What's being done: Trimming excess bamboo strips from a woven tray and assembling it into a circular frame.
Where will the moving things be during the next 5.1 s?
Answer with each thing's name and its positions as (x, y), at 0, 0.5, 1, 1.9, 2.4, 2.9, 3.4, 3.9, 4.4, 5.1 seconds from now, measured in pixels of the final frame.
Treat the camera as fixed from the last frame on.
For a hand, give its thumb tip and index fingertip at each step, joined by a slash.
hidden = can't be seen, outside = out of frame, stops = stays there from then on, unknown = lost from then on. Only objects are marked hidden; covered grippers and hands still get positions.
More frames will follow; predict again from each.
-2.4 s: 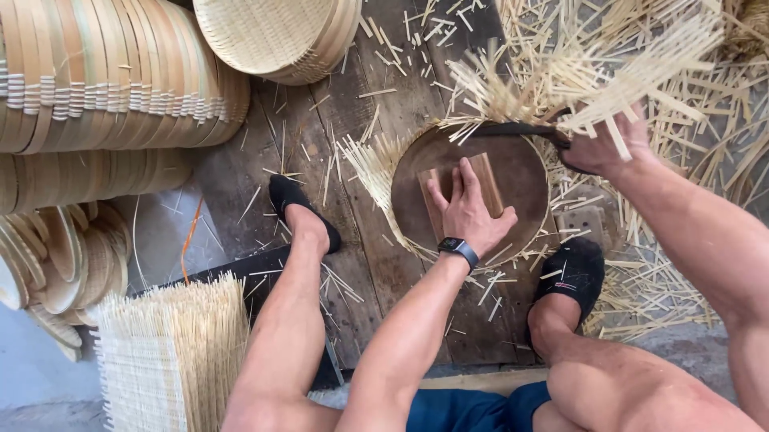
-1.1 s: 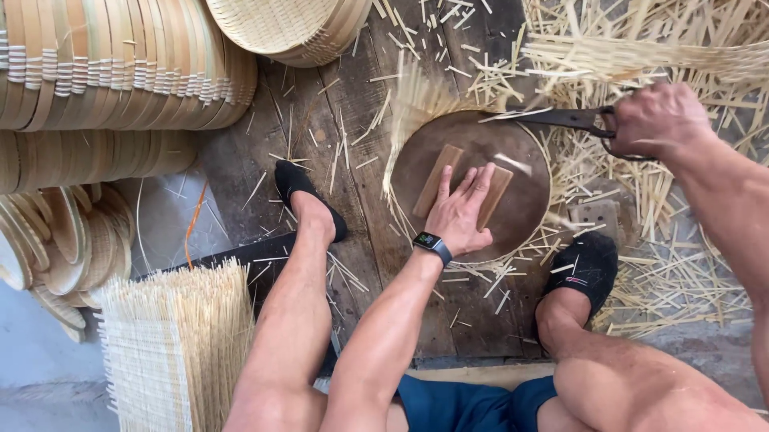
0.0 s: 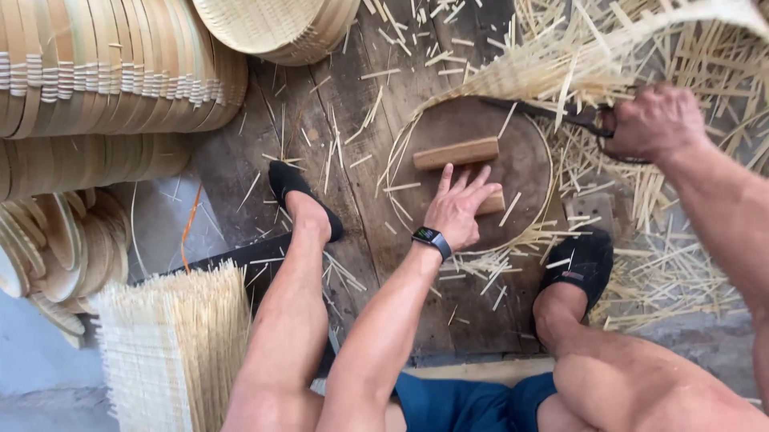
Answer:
large black scissors: (574, 119) (576, 123) (558, 117) (516, 104) (507, 107) (576, 114) (657, 121) stops
round wooden mold with two handles: (472, 175) (469, 183) (463, 180) (467, 176) (462, 176) (464, 180) (470, 185) (467, 187) (464, 189) (477, 178)
left hand: (464, 225)/(496, 189) (458, 230)/(491, 208) (470, 228)/(477, 202) (509, 191)/(444, 151) (503, 205)/(451, 148) (502, 209)/(453, 153) (518, 126)/(509, 113) (513, 116)/(501, 107) (408, 151)/(399, 146) (417, 225)/(411, 228)
right hand: (602, 127)/(639, 128) (606, 128)/(635, 111) (588, 120)/(597, 91) (557, 106)/(584, 95) (543, 92)/(566, 68) unknown

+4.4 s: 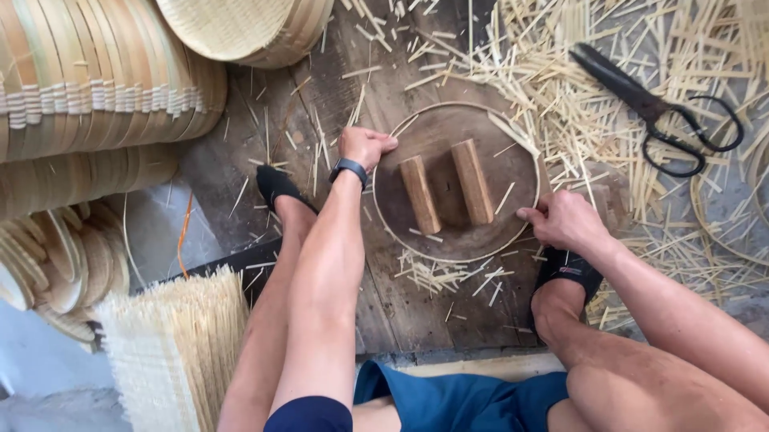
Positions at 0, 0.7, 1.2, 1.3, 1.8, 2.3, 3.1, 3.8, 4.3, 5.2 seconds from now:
round wooden mold with two handles: (455, 182) (467, 172) (452, 164) (443, 161) (480, 131) (524, 192) (438, 165) stops
round woven bamboo tray: (455, 182) (466, 173) (451, 165) (442, 165) (461, 110) (413, 142) (461, 168) (520, 164) (497, 164) (497, 157)
left hand: (397, 144)/(388, 139) (410, 220)/(404, 222) (429, 229)/(424, 225) (413, 221)/(404, 211) (435, 140)/(422, 107) (366, 125)/(365, 104) (373, 105)/(386, 115) (509, 57)/(504, 60) (396, 177)/(406, 176) (486, 260)/(501, 232)
right hand: (521, 213)/(543, 226) (532, 203)/(543, 204) (528, 183)/(540, 174) (512, 176)/(521, 161) (460, 158)/(455, 138) (558, 211)/(538, 178) (630, 159)/(616, 144) (621, 127)/(606, 119) (601, 149)/(588, 134) (644, 108)/(612, 121)

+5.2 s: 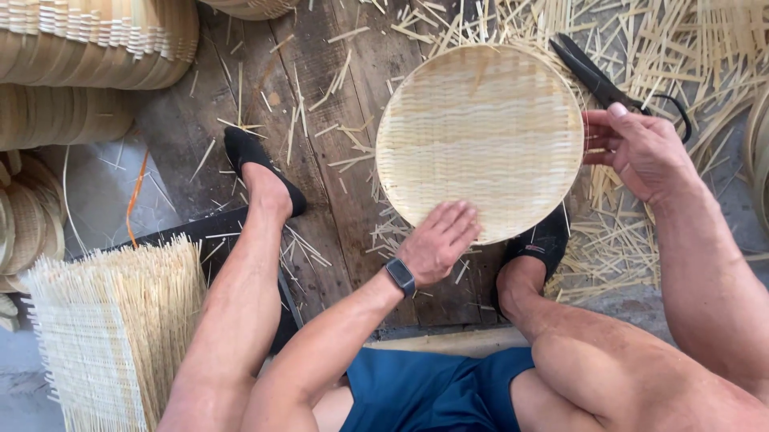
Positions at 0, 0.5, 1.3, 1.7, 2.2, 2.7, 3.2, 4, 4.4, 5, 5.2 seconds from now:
round woven bamboo tray: (479, 144) outside outside outside stops
square woven bamboo mat: hidden hidden hidden hidden (57, 381) (46, 404) (61, 213) (438, 141) (433, 135) (433, 127) (428, 122)
left hand: (461, 247)/(478, 218) (309, 60)/(325, 48) (241, 0)/outside (180, 188)/(138, 153) (181, 272)/(149, 241) (195, 299)/(178, 269) (264, 326)/(263, 295) (350, 173)/(348, 166) (348, 173)/(342, 161) (428, 233)/(443, 162) (426, 235)/(437, 160)
right hand: (614, 107)/(584, 119) (608, 160)/(588, 169) (603, 162)/(588, 175) (529, 175)/(522, 201) (465, 218)/(464, 228) (479, 220)/(473, 224) (509, 191)/(496, 197) (517, 151)/(521, 132) (507, 147)/(517, 129) (631, 109)/(648, 95) outside

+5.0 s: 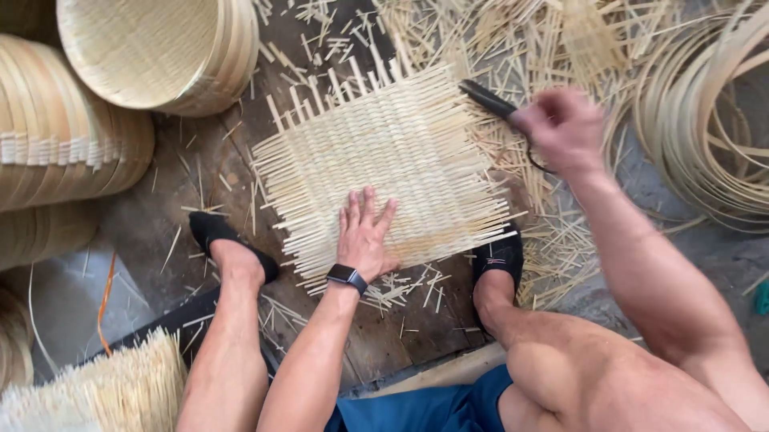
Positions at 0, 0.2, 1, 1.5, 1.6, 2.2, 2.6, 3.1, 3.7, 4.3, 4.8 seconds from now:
thin bamboo hoop: hidden hidden (542, 56) (455, 187) (469, 195) (434, 198) (443, 192) (387, 171) (361, 155) (345, 143) (377, 157)
left hand: (396, 263)/(393, 195) (395, 265)/(387, 195) (313, 116)/(353, 110) (322, 177)/(353, 182) (320, 176)/(356, 193) (303, 177)/(346, 211) (308, 169)/(326, 201) (244, 157)/(272, 181) (230, 177)/(253, 184) (245, 175)/(258, 181) (314, 197)/(299, 184)
right hand: (528, 119)/(538, 106) (737, 81)/outside (555, 209)/(525, 194) (374, 188)/(349, 110) (371, 174)/(416, 120) (358, 168)/(401, 130) (375, 129)/(436, 116) (445, 44)/(462, 91) (449, 59)/(447, 98) (426, 111)/(428, 99) (447, 136)/(453, 129)

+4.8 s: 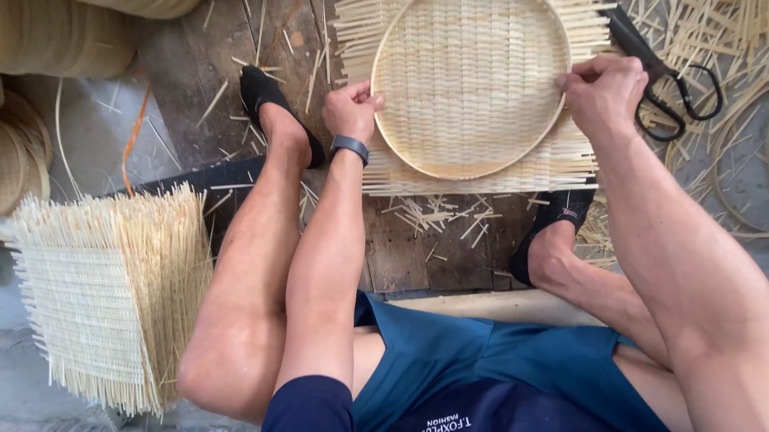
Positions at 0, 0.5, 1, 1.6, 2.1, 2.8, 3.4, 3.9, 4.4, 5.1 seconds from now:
square woven bamboo mat: (471, 86) (471, 86) (471, 86) (471, 86) (484, 66) (477, 84) (471, 95) (466, 100) (454, 101) (453, 57)
thin bamboo hoop: (470, 79) (466, 85) (474, 91) (469, 102) (487, 75) (476, 102) (470, 104) (465, 106) (454, 104) (453, 58)
left hand: (379, 103)/(368, 82) (378, 108)/(371, 92) (386, 109)/(377, 100) (378, 121)/(372, 114) outside outside outside/(444, 25) outside/(438, 22) (413, 1)/(400, 45) (340, 58)/(341, 68)
right hand: (563, 80)/(573, 74) (556, 89)/(561, 85) (561, 89)/(572, 85) (556, 98)/(563, 95) (436, 180)/(439, 117) (465, 56)/(469, 31) outside outside/(518, 41) outside/(528, 33) (651, 44)/(649, 46)

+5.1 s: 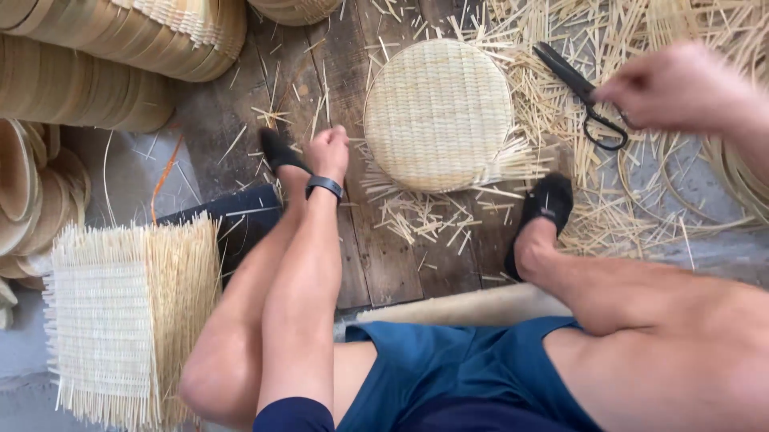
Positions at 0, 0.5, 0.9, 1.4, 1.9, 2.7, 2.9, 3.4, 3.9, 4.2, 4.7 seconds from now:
large black scissors: (585, 94) (585, 94) (585, 94) (593, 126) (589, 57) (543, 140) (552, 137) (556, 122) (548, 120) (546, 116) (542, 113)
round wooden mold with two handles: hidden hidden (453, 138) (448, 148) (445, 149) (448, 153) (448, 154) (449, 154) (447, 165) (446, 165) (446, 158)
square woven bamboo mat: (439, 115) (436, 110) (454, 144) (446, 155) (443, 157) (447, 161) (447, 162) (445, 162) (440, 173) (439, 173) (439, 165)
thin bamboo hoop: (439, 116) (436, 112) (453, 142) (445, 153) (443, 154) (447, 158) (447, 158) (447, 159) (445, 170) (443, 170) (443, 163)
left hand: (338, 127)/(340, 135) (318, 135)/(339, 126) (344, 127)/(360, 131) (481, 127)/(406, 119) (474, 172)/(409, 121) (484, 161)/(408, 125) (484, 162)/(407, 125) (484, 178)/(419, 120) (468, 195)/(434, 115) (463, 202)/(436, 118) (470, 200)/(439, 120)
right hand: (601, 97)/(603, 97) (539, 89)/(541, 111) (560, 111)/(532, 132) (603, 162)/(626, 134) (556, 110)/(565, 119) (541, 170)/(577, 153) (559, 160)/(580, 167) (567, 131)/(592, 132) (559, 143)/(591, 136) (563, 135)/(579, 130) (554, 135)/(579, 128)

